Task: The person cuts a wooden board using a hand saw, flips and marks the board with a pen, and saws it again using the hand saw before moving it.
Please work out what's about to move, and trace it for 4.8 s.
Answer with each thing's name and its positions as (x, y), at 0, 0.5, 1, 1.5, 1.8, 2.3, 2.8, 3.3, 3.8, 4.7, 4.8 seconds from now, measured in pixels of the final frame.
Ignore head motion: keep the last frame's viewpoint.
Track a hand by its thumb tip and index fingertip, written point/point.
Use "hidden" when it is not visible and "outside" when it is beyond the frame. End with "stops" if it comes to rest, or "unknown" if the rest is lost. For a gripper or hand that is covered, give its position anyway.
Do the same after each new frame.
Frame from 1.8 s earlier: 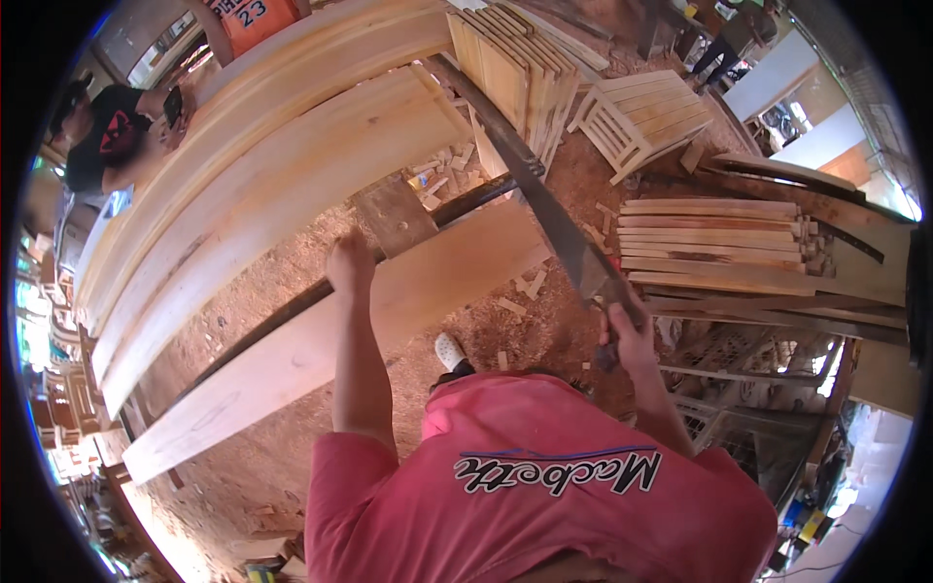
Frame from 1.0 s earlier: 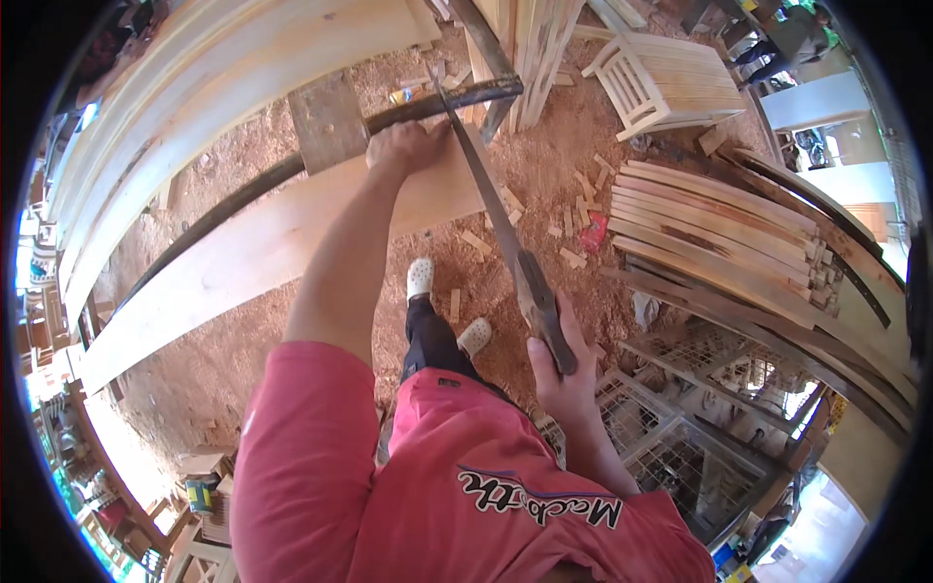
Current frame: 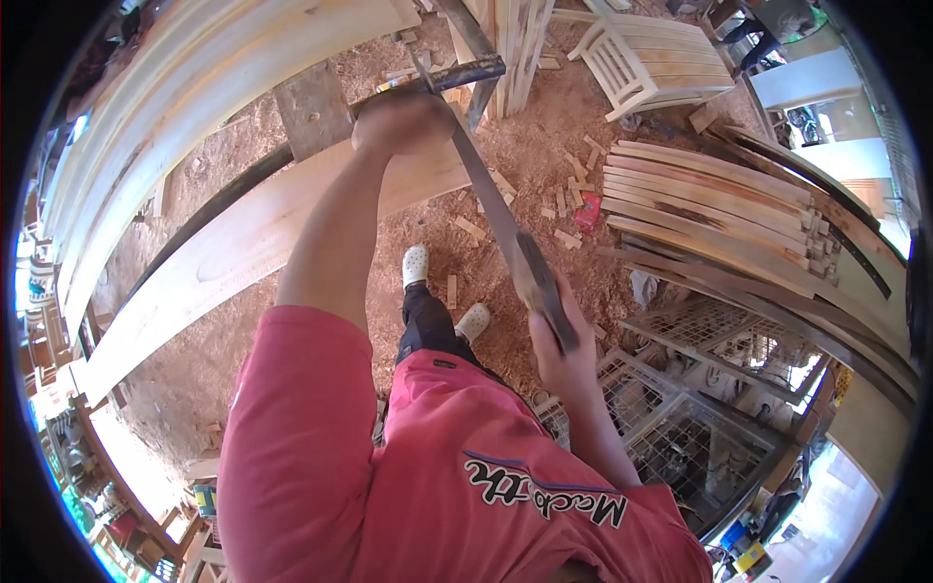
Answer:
hand saw: (500, 219) (478, 173) (480, 171) (506, 150) (479, 123) (490, 139) (486, 132) (480, 132) (461, 134) (447, 100) (456, 114)
long pale wooden board: (262, 230) (249, 234) (247, 239) (257, 217) (257, 217) (257, 217) (257, 217) (257, 217) (247, 223) stops
left hand: (434, 100)/(400, 121) (416, 109)/(410, 120) (403, 105)/(393, 125) (407, 109)/(399, 126) (413, 29)/(403, 44) (425, 13)/(421, 15) (380, 23)/(373, 24) (408, 110)/(408, 120) (432, 97)/(405, 114) (393, 101)/(384, 118) (391, 99)/(383, 117)
right hand: (540, 316)/(554, 270) (512, 259)/(527, 213) (512, 259)/(527, 217) (550, 259)/(542, 249) (508, 222)/(500, 215) (503, 236)/(499, 239) (485, 224)/(487, 223) (482, 242)/(520, 217) (492, 222)/(512, 180) (472, 158)/(480, 128) (481, 173)/(489, 141)

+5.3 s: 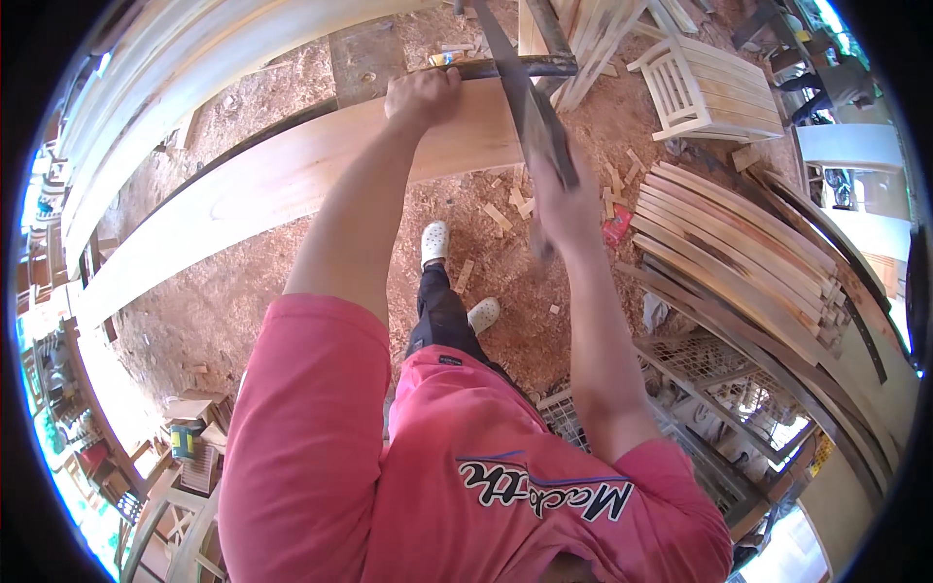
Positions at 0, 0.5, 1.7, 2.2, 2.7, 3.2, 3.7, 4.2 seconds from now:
hand saw: (525, 109) (549, 181) (537, 161) (526, 101) (527, 120) (544, 201) (555, 261) (553, 258)
right hand: (542, 181)/(551, 159) (568, 268)/(585, 238) (556, 237)/(574, 200) (544, 167)/(550, 141) (547, 194)/(556, 164) (562, 279)/(578, 240) (569, 357)/(590, 319) (568, 373)/(586, 338)

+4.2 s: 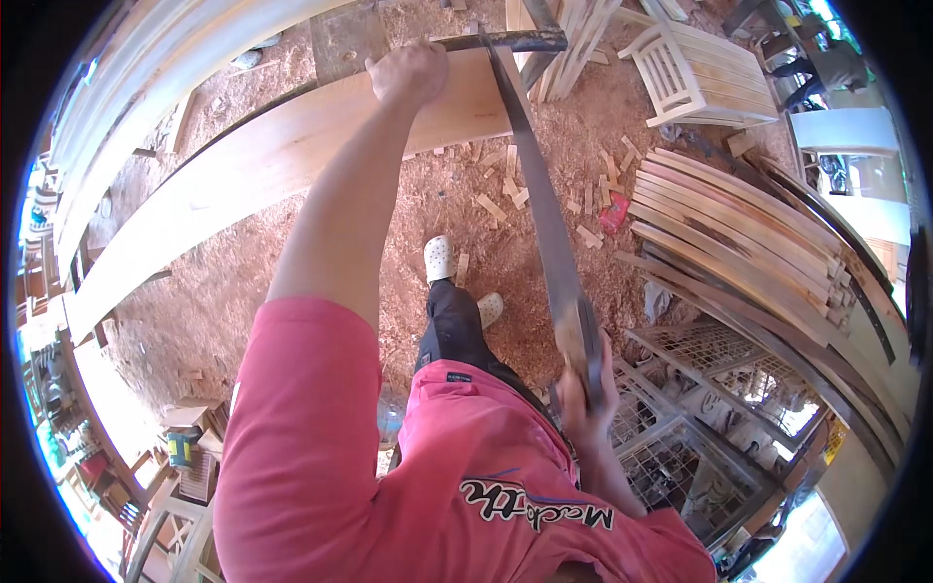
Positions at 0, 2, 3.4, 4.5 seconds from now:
hand saw: (551, 233) (559, 256) (534, 230) (587, 209)
long pale wooden board: (251, 165) (257, 152) (246, 139) (241, 200)
left hand: (430, 48)/(420, 64) (412, 56)/(392, 67) (406, 56)/(389, 69) (164, 229)/(167, 235)
right hand: (572, 360)/(591, 320) (555, 294)/(572, 246) (559, 336)/(575, 293) (579, 239)/(610, 222)

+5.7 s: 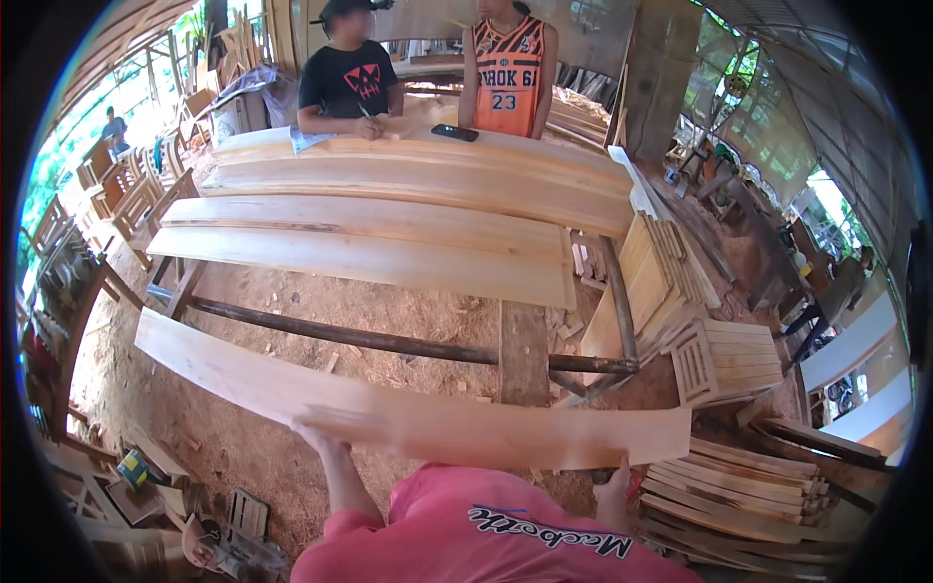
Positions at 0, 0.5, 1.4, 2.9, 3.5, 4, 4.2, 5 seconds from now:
hand saw: (612, 472) (639, 505) (687, 457) (564, 466) (688, 467) (637, 431) (612, 431) (614, 449)
long pale wooden board: (372, 414) (339, 396) (564, 358) (420, 398) (394, 367) (392, 370) (413, 373) (429, 381)
left hand: (289, 421)/(308, 405) (282, 424)/(292, 397) (397, 388)/(402, 403) (425, 357)/(415, 356) (485, 347)/(468, 351) (484, 326)/(471, 337) (573, 340)/(555, 349) (589, 368)/(559, 364)
right hand: (628, 451)/(618, 448) (641, 497)/(648, 498) (721, 446)/(707, 427) (565, 456)/(566, 456) (635, 495)/(666, 484) (616, 513)/(632, 499) (605, 497)/(622, 479) (608, 503)/(629, 478)

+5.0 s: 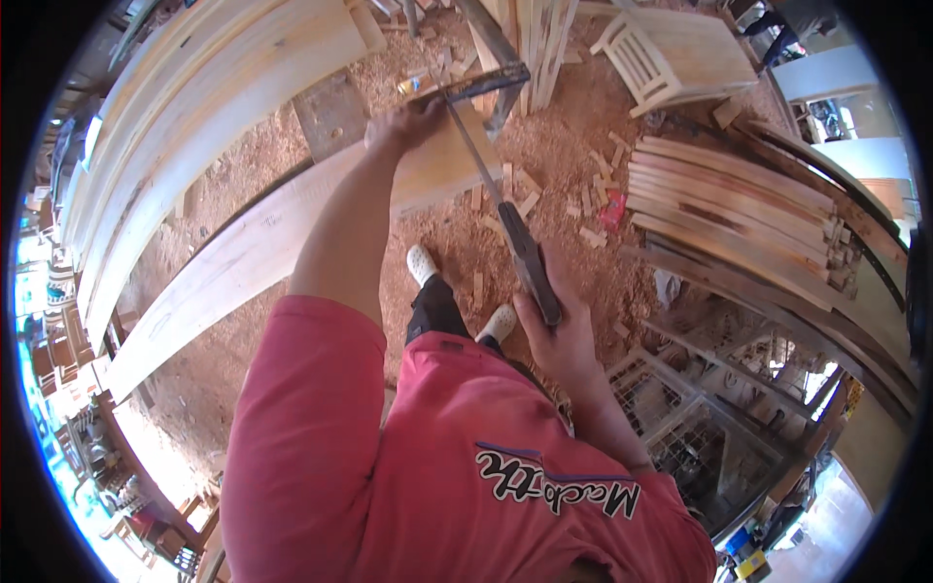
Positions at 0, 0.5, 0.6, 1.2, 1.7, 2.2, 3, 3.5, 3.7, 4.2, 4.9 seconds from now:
hand saw: (503, 211) (516, 232) (513, 225) (500, 189) (471, 129) (526, 241) (476, 149) (520, 228) (469, 118) (479, 156) (463, 112)
long pale wooden board: (277, 236) (272, 235) (272, 235) (275, 234) (260, 247) (270, 238) stops
left hand: (446, 103)/(416, 115) (444, 100)/(414, 116) (443, 103)/(411, 114) (444, 102)/(414, 113) (434, 103)/(416, 115) (428, 103)/(416, 119) stops
right hand: (526, 301)/(547, 250) (548, 338)/(570, 286) (546, 329)/(568, 277) (531, 274)/(550, 226) (490, 186)/(505, 146) (566, 349)/(583, 299) (509, 209)/(514, 171) (557, 316)/(569, 273) (495, 170)/(506, 140) (508, 213)/(515, 177) (483, 170)/(496, 130)

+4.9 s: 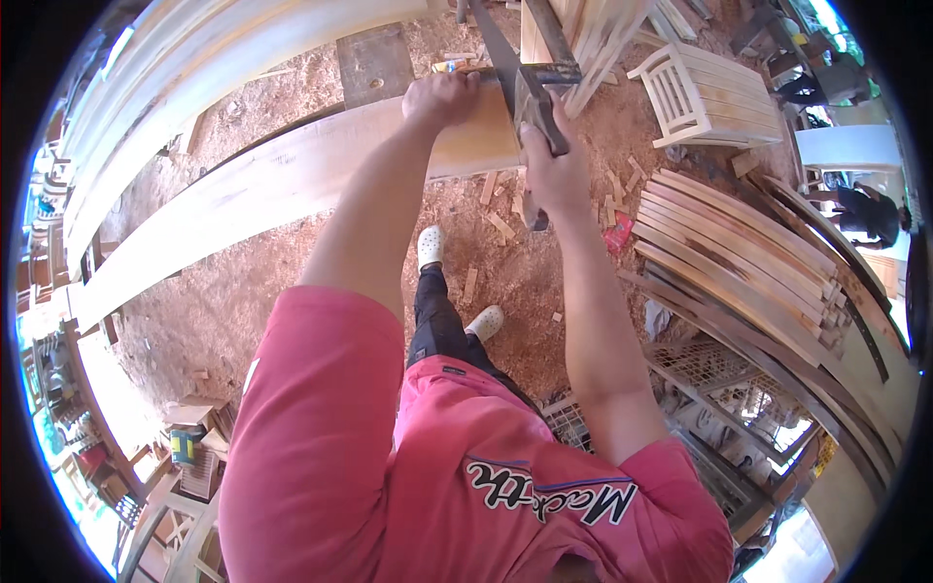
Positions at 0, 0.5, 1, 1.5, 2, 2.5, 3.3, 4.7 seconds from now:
hand saw: (520, 90) (532, 152) (554, 241) (551, 239) (540, 194) (530, 137) (546, 263) (542, 226)
right hand: (529, 152)/(548, 117) (549, 226)/(566, 186) (570, 339)/(585, 301) (565, 361)/(585, 323) (561, 308)/(579, 271) (541, 222)/(551, 194) (553, 368)/(577, 328) (547, 319)/(566, 281)

